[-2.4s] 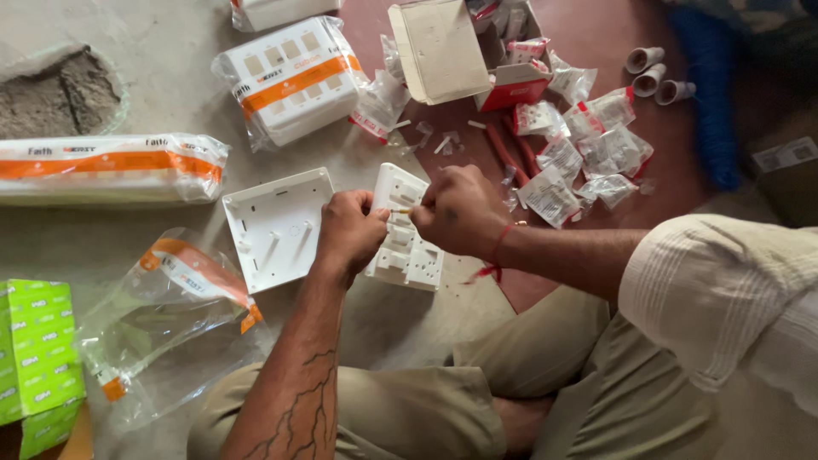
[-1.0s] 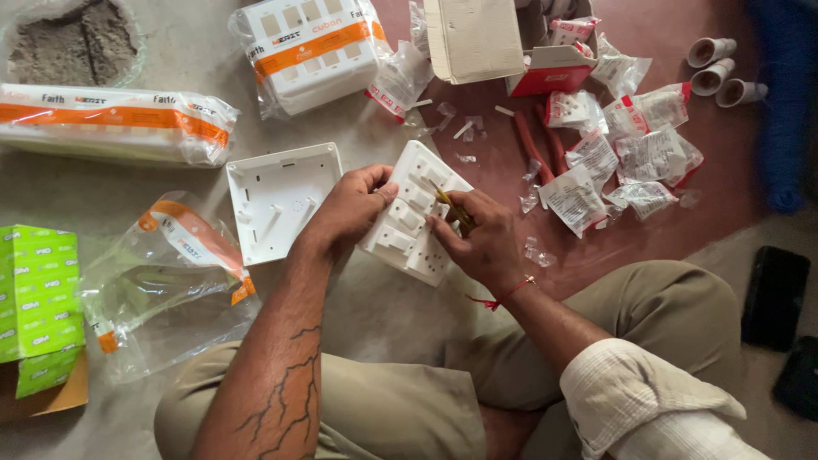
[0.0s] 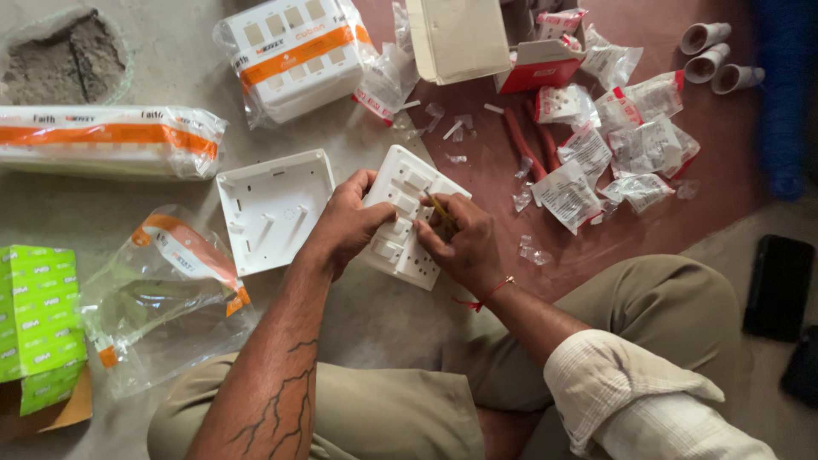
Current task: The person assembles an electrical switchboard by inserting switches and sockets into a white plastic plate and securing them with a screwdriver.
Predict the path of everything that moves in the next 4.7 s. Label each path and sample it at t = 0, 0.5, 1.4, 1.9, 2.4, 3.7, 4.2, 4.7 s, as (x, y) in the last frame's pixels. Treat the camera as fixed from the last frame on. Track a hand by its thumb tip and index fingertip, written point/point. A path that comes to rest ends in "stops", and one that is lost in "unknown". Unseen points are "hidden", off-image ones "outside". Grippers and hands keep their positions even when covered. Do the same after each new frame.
yellow screwdriver: (440, 211) (435, 215) (457, 206) (464, 218) (468, 221) (464, 222) stops
left hand: (392, 212)/(394, 193) (395, 218)/(394, 192) (403, 230)/(400, 197) (403, 232)/(400, 198) (403, 226)/(405, 199) (395, 171)/(416, 190) stops
right hand: (419, 225)/(425, 200) (419, 227)/(430, 205) (459, 225)/(447, 199) (455, 230)/(456, 211) (461, 234)/(456, 216) (456, 233)/(467, 220) (445, 224)/(467, 229) (449, 231)/(470, 226)

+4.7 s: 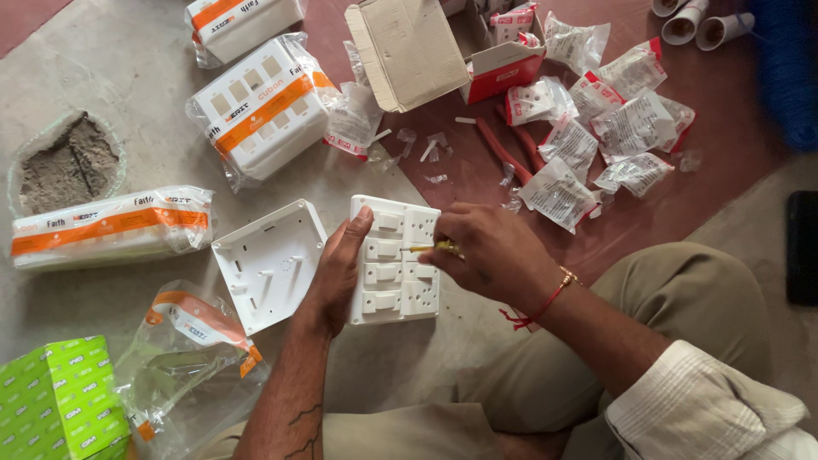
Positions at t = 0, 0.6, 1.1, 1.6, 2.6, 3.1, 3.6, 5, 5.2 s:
left hand: (361, 210)/(392, 223) (366, 214)/(392, 225) (361, 211)/(395, 221) (359, 209)/(396, 217) (358, 209)/(392, 216) (378, 219)/(395, 222) (390, 256)/(391, 223) stops
right hand: (427, 261)/(449, 250) (430, 260)/(441, 240) (424, 252)/(451, 246) (429, 260)/(443, 239) (433, 261)/(447, 245) (436, 265)/(446, 242) (431, 248)/(454, 246) (420, 267)/(437, 257) (415, 272)/(429, 243)

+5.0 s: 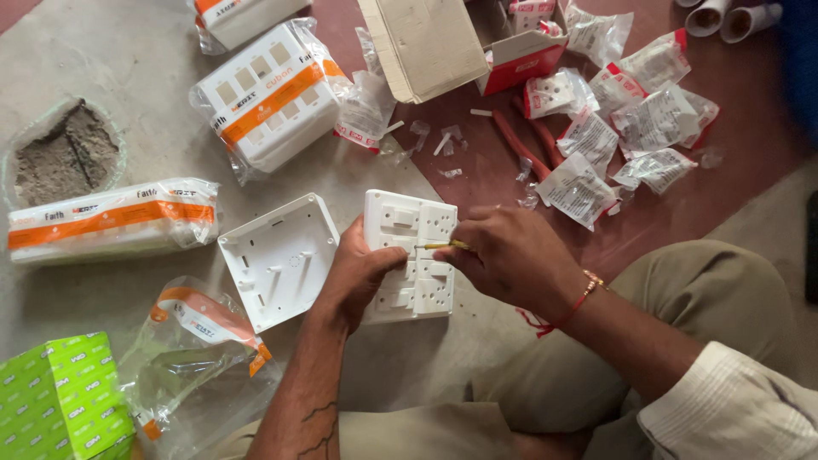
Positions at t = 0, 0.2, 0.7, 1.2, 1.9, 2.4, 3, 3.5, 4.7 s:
yellow screwdriver: (450, 247) (451, 250) (447, 251) (448, 258) (440, 253) stops
right hand: (440, 260)/(457, 250) (438, 264)/(450, 235) (443, 269)/(450, 248) (440, 278)/(449, 255) (456, 273)/(455, 253) (462, 266)/(473, 255) (447, 272)/(454, 258) (453, 282)/(450, 262) (469, 259)/(473, 247)

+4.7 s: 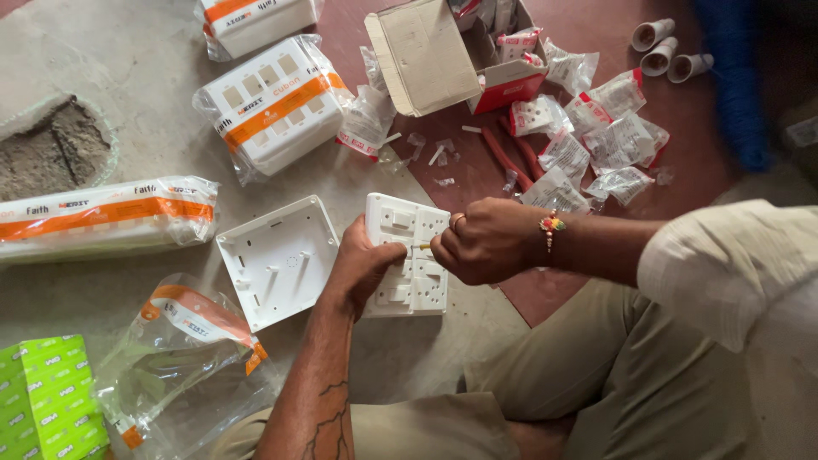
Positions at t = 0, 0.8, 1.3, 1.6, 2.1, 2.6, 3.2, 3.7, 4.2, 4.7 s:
yellow screwdriver: (431, 247) (432, 250) (433, 247) (431, 248) (429, 247) (441, 240) (434, 244) (426, 246) (430, 251) (456, 237)
left hand: (402, 248)/(398, 223) (401, 248)/(397, 223) (403, 250)/(398, 220) (398, 248)/(392, 218) (400, 247)/(396, 221) (401, 247)/(397, 224) (401, 246)/(398, 221) (399, 247)/(395, 223) (400, 251)/(396, 228) (382, 237)/(385, 218)
right hand: (459, 252)/(463, 241) (443, 270)/(449, 251) (434, 242)/(444, 242) (432, 262)/(449, 251) (441, 267)/(440, 251) (437, 256)/(443, 243) (443, 261)/(455, 242) (441, 257)/(448, 244) (433, 261)/(458, 257) (450, 253)/(454, 240)

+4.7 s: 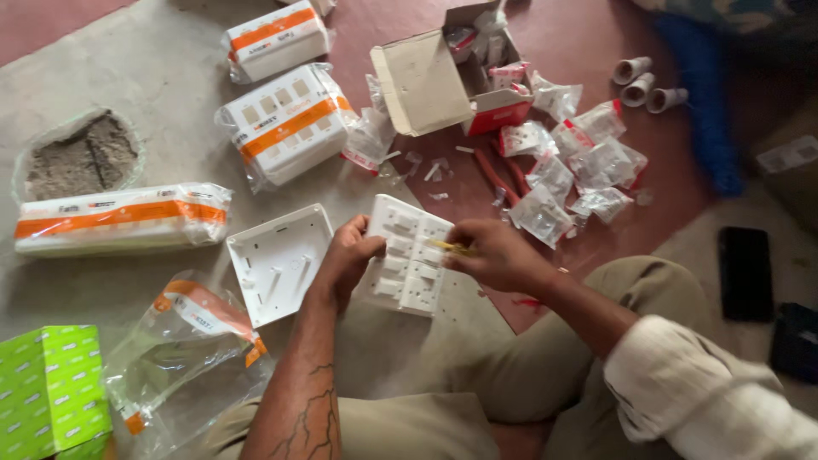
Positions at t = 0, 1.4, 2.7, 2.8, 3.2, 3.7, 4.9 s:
white switchboard plate with switches and sockets: (405, 256) (421, 223) (411, 222) (412, 223) (411, 222) (416, 221) (420, 215)
yellow screwdriver: (450, 247) (434, 224) (457, 224) (458, 224) (456, 217) (443, 222) (437, 221)
left hand: (384, 244)/(387, 228) (394, 236)/(401, 217) (383, 219)/(387, 216) (383, 219)/(387, 216) (379, 222)/(386, 215) (384, 224)/(391, 216) (395, 219)/(398, 210)
right hand: (444, 260)/(448, 250) (419, 236)/(428, 220) (449, 233)/(450, 217) (447, 234)/(448, 219) (449, 228)/(448, 211) (437, 232)/(438, 217) (429, 233)/(437, 217)

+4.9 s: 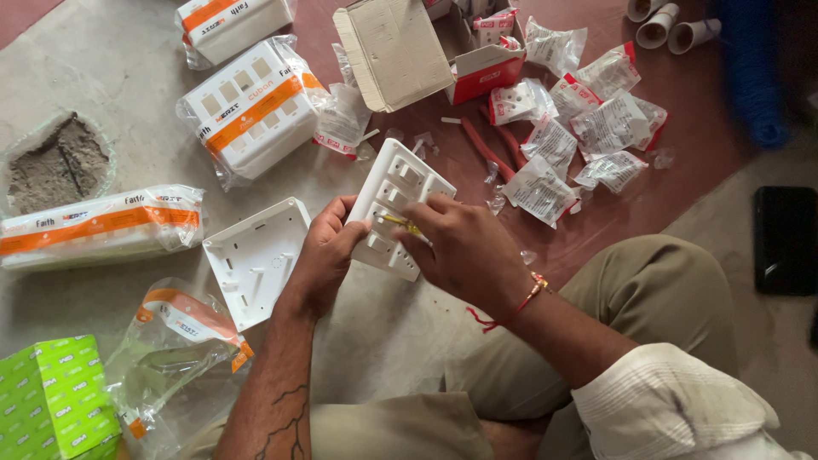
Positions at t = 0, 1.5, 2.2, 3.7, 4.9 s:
yellow screwdriver: (406, 224) (406, 221) (407, 220) (410, 223) (436, 217)
right hand: (397, 239)/(407, 219) (399, 236)/(417, 219) (398, 231)/(423, 226) (397, 234)/(413, 218) (427, 230)/(430, 213)

